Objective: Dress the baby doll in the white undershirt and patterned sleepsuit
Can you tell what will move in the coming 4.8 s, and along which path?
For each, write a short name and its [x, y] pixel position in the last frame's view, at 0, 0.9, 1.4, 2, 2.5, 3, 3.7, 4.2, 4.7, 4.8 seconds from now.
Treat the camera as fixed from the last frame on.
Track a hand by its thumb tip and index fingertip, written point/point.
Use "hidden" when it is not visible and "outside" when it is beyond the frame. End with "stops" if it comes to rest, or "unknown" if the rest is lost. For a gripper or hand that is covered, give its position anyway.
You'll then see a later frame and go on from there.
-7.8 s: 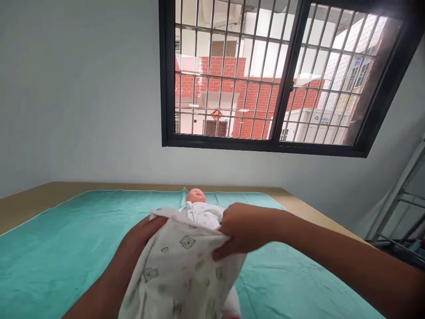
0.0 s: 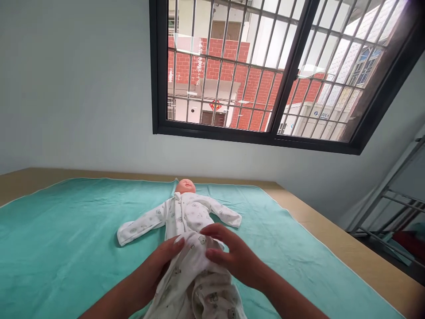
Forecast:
white patterned baby pants: [196, 279] [187, 251] [188, 250] [185, 257] [190, 278] [193, 279] [190, 280] [189, 276] stops
left hand: [186, 238]/[201, 236] [184, 243]/[182, 235] unknown
right hand: [207, 252]/[205, 236] [193, 256]/[182, 259] [197, 267]/[190, 264] [193, 287]/[183, 271] [198, 256]/[180, 258] [192, 246]/[177, 251] [192, 237]/[177, 245] [192, 250]/[178, 237] [187, 262]/[176, 253] [193, 252]/[178, 246]

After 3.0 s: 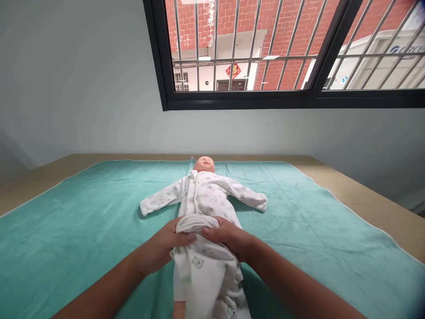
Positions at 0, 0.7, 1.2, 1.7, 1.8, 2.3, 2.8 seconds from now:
left hand: [198, 238]/[209, 223] [196, 240]/[206, 219] [200, 231]/[201, 212] [194, 223]/[198, 214] [195, 222]/[198, 212] [191, 224]/[199, 215] [198, 253]/[199, 210]
right hand: [204, 230]/[190, 232] [204, 219]/[190, 225] [205, 234]/[190, 218] [198, 247]/[188, 234] [204, 237]/[189, 227] [193, 264]/[187, 243] [196, 244]/[187, 232]

